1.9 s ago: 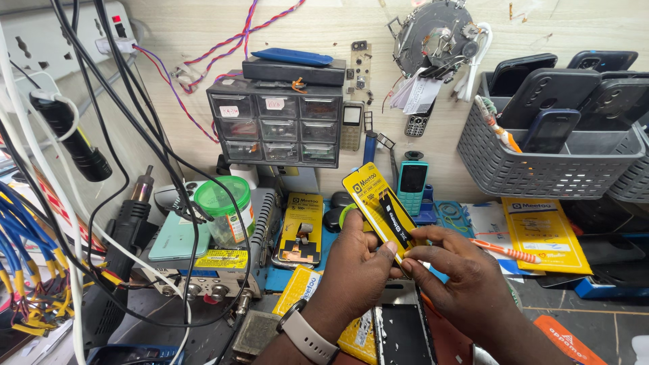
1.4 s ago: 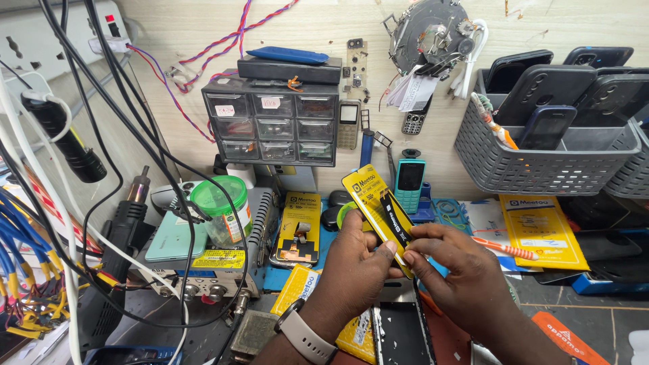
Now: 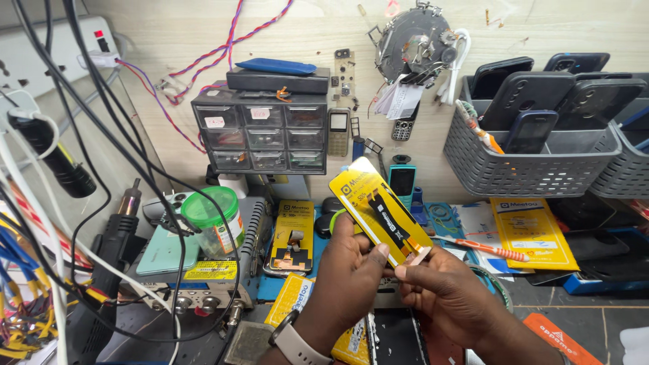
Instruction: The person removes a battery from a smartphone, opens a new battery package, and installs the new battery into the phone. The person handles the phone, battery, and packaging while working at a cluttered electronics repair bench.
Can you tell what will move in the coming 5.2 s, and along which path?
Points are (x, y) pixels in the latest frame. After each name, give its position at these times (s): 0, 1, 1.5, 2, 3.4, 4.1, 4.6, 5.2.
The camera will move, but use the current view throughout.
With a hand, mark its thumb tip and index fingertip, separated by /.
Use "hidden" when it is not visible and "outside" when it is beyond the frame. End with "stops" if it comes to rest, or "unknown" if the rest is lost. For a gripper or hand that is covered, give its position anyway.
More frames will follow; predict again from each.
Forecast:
yellow-backed Meetoo replacement screen: (380, 214) (388, 214) (389, 213) (389, 216) (390, 221) (392, 226) (404, 211) (384, 220)
thin white peel-off strip: (363, 228) (370, 228) (373, 231) (372, 232) (363, 228) (364, 234) (297, 192) hidden
left hand: (385, 245)/(375, 216) (392, 251)/(382, 233) (391, 252)/(382, 232) (392, 255)/(384, 234) (395, 271)/(385, 265) (399, 285)/(390, 277) (273, 208)/(277, 211) (370, 239)/(375, 233)
right hand: (402, 268)/(393, 249) (406, 267)/(398, 258) (409, 269)/(400, 260) (408, 273)/(397, 263) (400, 278)/(393, 272) (401, 280)/(396, 276) (413, 266)/(408, 261) (416, 271)/(402, 255)

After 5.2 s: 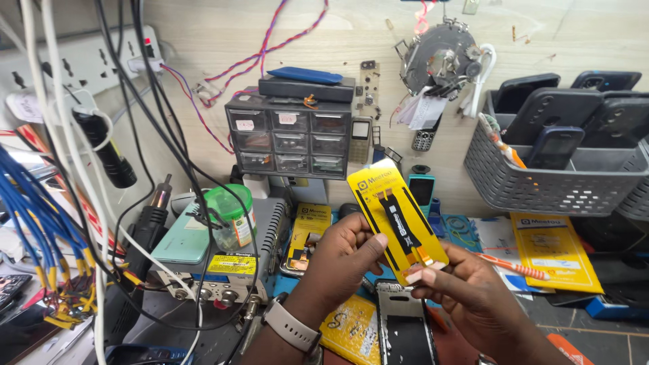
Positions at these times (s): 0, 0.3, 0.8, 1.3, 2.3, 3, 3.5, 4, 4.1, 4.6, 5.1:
yellow-backed Meetoo replacement screen: (399, 222) (403, 223) (407, 228) (420, 245) (463, 217) (457, 228) (473, 222) (448, 224) (429, 220) (406, 240) (413, 242)
opened black smartphone frame: (404, 330) (404, 330) (404, 330) (404, 330) (423, 345) (397, 317) (399, 269) (350, 244) (348, 241) (334, 228) (364, 247)
left hand: (384, 238)/(390, 234) (389, 241)/(393, 233) (393, 249)/(401, 240) (394, 259)/(402, 255) (421, 344)/(385, 272) (401, 296)/(384, 262) (372, 303)/(355, 192) (304, 206)/(335, 191) (302, 206)/(331, 197) (291, 199)/(320, 179) (333, 216)/(332, 182)
right hand: (428, 273)/(415, 257) (435, 263)/(418, 248) (434, 263)/(420, 257) (480, 246)/(412, 253) (503, 227)/(451, 221) (492, 228)/(441, 228) (509, 227)/(460, 214) (471, 249)/(440, 228) (456, 265)/(444, 222) (429, 283)/(436, 227) (431, 286)/(435, 232)

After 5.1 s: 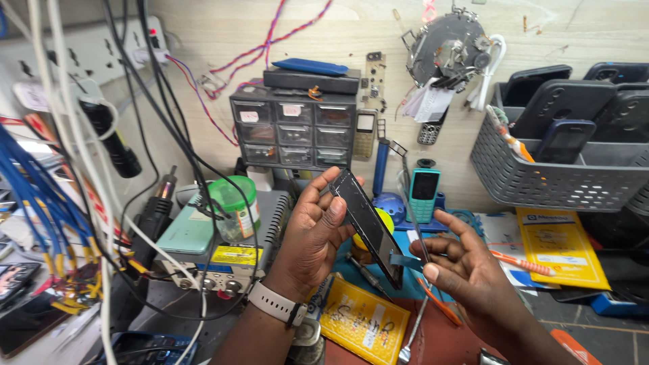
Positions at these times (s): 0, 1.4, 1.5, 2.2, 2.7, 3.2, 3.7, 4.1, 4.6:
yellow-backed Meetoo replacement screen: (416, 228) (436, 241) (439, 241) (430, 257) (465, 241) (464, 246) (467, 245) stops
opened black smartphone frame: (368, 228) (394, 255) (395, 257) (406, 264) (430, 248) (432, 254) stops
left hand: (339, 201)/(337, 169) (390, 237)/(387, 181) (394, 242)/(392, 185) (404, 247)/(398, 196) (434, 310)/(413, 255) (419, 286)/(426, 275) (428, 293)/(421, 286) (426, 300)/(418, 286) (418, 295)/(414, 273)
right hand: (433, 269)/(437, 220) (444, 285)/(426, 240) (446, 283)/(428, 238) (439, 291)/(418, 245) (471, 262)/(431, 248) (477, 259)/(441, 255) (479, 257)/(445, 255) (482, 256)/(443, 254) (479, 258)/(431, 253)

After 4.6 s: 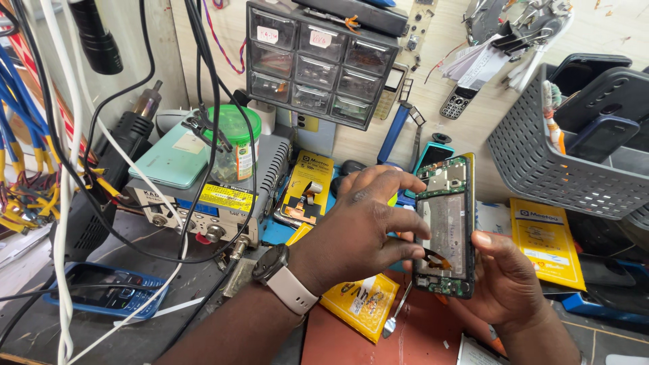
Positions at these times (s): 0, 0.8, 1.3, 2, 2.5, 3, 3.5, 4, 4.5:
yellow-backed Meetoo replacement screen: (472, 223) (457, 230) (405, 245) (401, 244) (393, 230) (388, 237) (391, 238) (400, 225) (391, 209)
opened black smartphone frame: (444, 227) (433, 232) (400, 245) (396, 245) hidden hidden hidden hidden hidden
left hand: (417, 261)/(419, 240) (429, 246)/(427, 197) (403, 215)/(406, 181) (399, 213)/(402, 172) (363, 170)/(379, 181) (350, 172)/(361, 183) (356, 172)/(373, 188) (389, 205)/(388, 185) (378, 194)/(379, 177)
right hand: (481, 236)/(429, 225) (466, 245)/(422, 231) (410, 275)/(402, 227) (403, 284)/(397, 232) (412, 244)/(400, 233) (423, 231)/(402, 241) (418, 233)/(405, 244) (443, 220)/(415, 226) (415, 244)/(404, 231)

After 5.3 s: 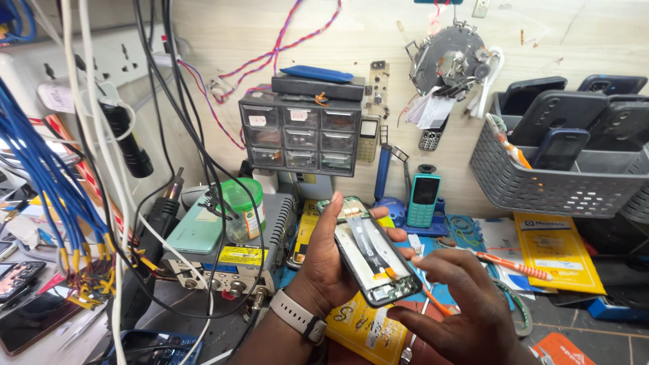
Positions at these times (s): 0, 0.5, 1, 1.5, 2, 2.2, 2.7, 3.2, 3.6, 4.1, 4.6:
left hand: (333, 193)/(385, 208) (338, 196)/(398, 219) (338, 196)/(395, 222) (360, 212)/(393, 222) (361, 214)/(393, 223) (362, 215)/(393, 222) (363, 223)/(387, 223) (367, 223)/(385, 221) (370, 227)/(386, 222) (371, 230)/(387, 222) (369, 225)/(392, 222)
right hand: (395, 319)/(417, 261) (405, 321)/(407, 281) (407, 310)/(410, 283) (406, 314)/(408, 286) (408, 317)/(405, 289) (409, 319)/(405, 292) (411, 319)/(400, 295) (410, 316)/(404, 278) (412, 321)/(403, 289) (411, 326)/(401, 296) (408, 313)/(407, 287)

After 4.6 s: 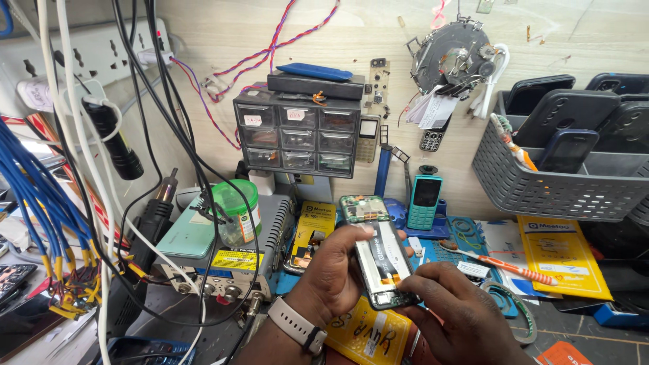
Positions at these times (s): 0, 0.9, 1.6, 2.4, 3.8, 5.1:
yellow-backed Meetoo replacement screen: (379, 254) (405, 300) (411, 301) (414, 306) stops
opened black smartphone frame: (378, 252) (409, 296) (411, 295) (414, 299) stops
left hand: (367, 226)/(391, 222) (418, 296)/(426, 277) (419, 294)/(432, 275) (422, 294)/(432, 273) (421, 295)/(430, 282) (424, 297)/(429, 278)
right hand: (407, 316)/(406, 289) (422, 280)/(426, 261) (430, 285)/(439, 281) (429, 282)/(433, 274) (429, 282)/(433, 271) (434, 277)/(438, 270)

